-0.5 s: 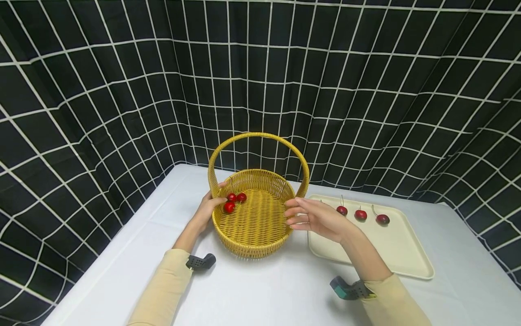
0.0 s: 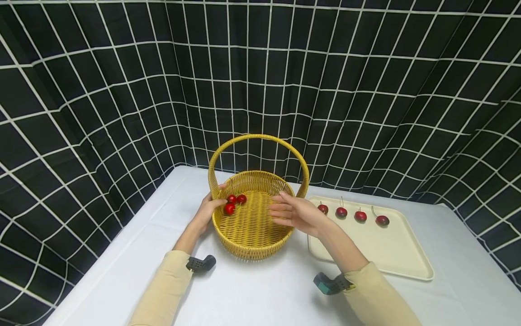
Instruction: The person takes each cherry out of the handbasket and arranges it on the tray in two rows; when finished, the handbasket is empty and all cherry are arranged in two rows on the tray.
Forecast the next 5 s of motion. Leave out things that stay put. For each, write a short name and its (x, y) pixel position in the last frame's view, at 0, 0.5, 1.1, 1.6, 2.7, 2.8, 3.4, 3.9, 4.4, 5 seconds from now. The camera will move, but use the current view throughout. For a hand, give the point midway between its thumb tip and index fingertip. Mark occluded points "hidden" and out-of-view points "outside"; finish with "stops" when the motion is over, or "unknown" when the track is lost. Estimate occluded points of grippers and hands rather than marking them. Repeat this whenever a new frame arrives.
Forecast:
red cherry: (230, 209) (230, 209) (230, 209) (230, 209) (230, 209) (230, 209) (226, 214) (223, 220) (223, 216) (232, 208)
right hand: (281, 196) (269, 195) (255, 199) (247, 200) (241, 200) (241, 202) (232, 210) (227, 219) (229, 214) (235, 205)

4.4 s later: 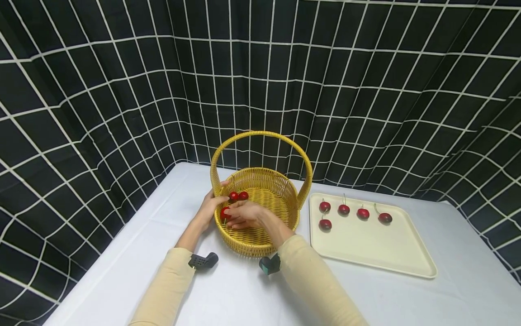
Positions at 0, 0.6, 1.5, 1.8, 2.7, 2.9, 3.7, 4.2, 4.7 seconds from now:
red cherry: (225, 213) (234, 205) (251, 202) (256, 201) (280, 205) (289, 210) (335, 211) (346, 214) (346, 222)
right hand: (231, 211) (237, 203) (254, 197) (260, 197) (283, 205) (292, 210) (341, 210) (351, 214) (353, 221)

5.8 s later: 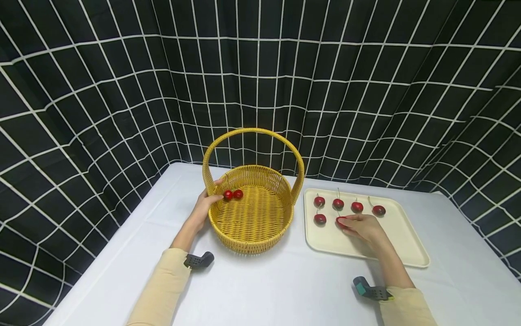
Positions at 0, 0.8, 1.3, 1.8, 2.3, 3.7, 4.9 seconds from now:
right hand: (347, 223) (353, 220) (351, 220) (353, 218) (361, 214) (331, 197) (282, 185)

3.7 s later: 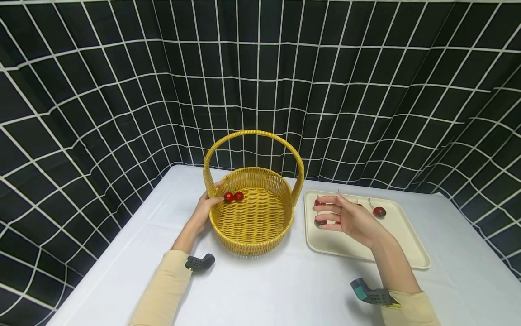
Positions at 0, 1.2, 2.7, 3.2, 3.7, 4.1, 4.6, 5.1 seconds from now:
right hand: (331, 199) (283, 187) (253, 184) (251, 185) (250, 187) (248, 182) (249, 174) (248, 172)

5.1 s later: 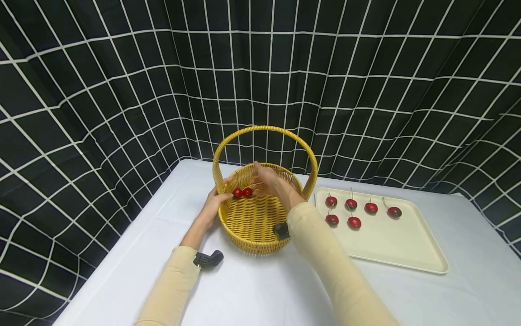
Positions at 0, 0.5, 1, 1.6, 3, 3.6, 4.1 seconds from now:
red cherry: (247, 193) (247, 193) (242, 195) (236, 198) (240, 190) (252, 187) (264, 193)
right hand: (258, 168) (260, 171) (255, 179) (242, 193) (242, 190) (255, 187) (267, 193)

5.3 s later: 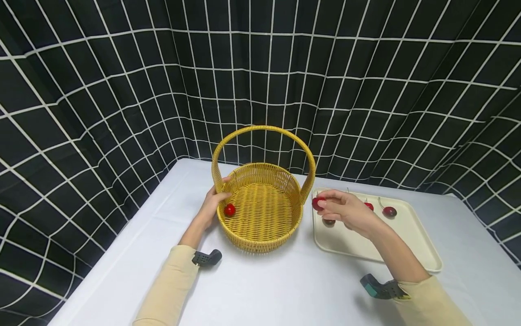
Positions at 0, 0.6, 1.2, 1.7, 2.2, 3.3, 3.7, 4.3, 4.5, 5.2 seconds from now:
red cherry: (319, 204) (357, 217) (372, 226) stops
right hand: (324, 201) (364, 215) (377, 226) (376, 225) (380, 224) (382, 223) (383, 222) (387, 222) (393, 222) (378, 213)

